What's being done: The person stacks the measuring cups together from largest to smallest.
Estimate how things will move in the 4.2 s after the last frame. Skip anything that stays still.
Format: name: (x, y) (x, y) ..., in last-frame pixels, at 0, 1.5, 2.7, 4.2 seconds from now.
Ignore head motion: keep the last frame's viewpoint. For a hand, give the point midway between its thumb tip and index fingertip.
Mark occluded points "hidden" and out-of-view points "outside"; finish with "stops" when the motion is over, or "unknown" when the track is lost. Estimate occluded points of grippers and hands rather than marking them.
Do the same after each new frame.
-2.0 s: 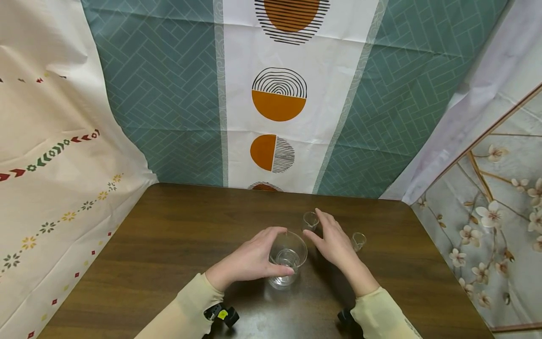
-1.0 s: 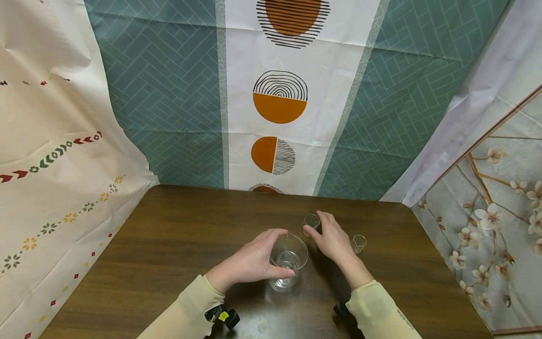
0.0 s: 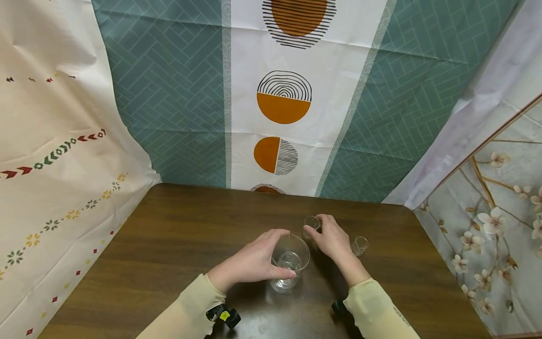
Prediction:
small clear measuring cup: (311, 226) (310, 228) (317, 225) (306, 242)
right hand: (310, 223) (306, 227) (316, 221) (302, 237)

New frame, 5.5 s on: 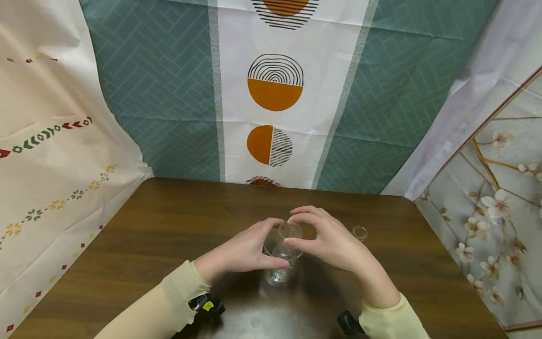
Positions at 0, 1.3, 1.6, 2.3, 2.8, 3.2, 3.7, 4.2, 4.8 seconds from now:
small clear measuring cup: (289, 235) (287, 244) (286, 244) (285, 246) (284, 248) (284, 248) (282, 251) stops
right hand: (284, 234) (283, 239) (282, 240) (281, 244) (281, 245) (280, 246) stops

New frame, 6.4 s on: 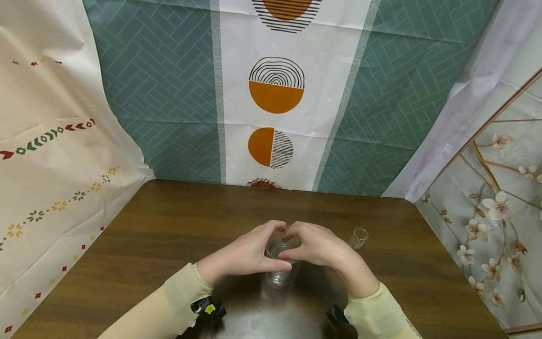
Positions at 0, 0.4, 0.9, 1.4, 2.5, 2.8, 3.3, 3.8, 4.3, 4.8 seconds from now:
right hand: (280, 251) (279, 250) (281, 244) (284, 240) (299, 234) (303, 229) (310, 226) (318, 222) (326, 219) (331, 219)

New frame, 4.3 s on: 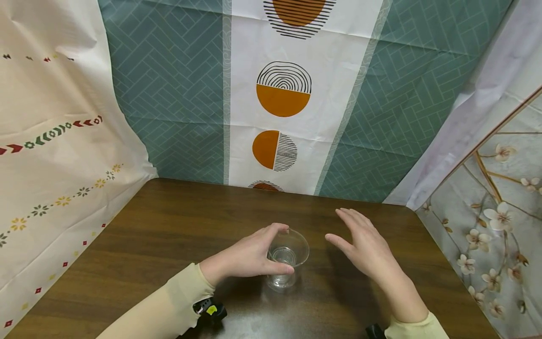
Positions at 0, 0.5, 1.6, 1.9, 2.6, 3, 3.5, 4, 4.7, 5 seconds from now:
right hand: (330, 223) (334, 223) (334, 227) (331, 228) (327, 229) (324, 230) (322, 227) (313, 221) (304, 222) (298, 227)

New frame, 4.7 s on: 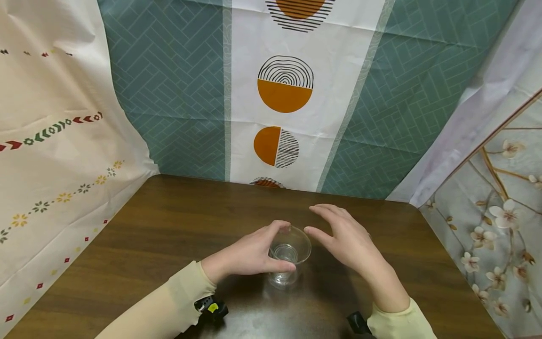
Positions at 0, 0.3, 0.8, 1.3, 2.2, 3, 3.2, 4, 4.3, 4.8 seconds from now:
right hand: (306, 219) (299, 225) (296, 228) (301, 231) (328, 229) (349, 229) (353, 230) (359, 234) stops

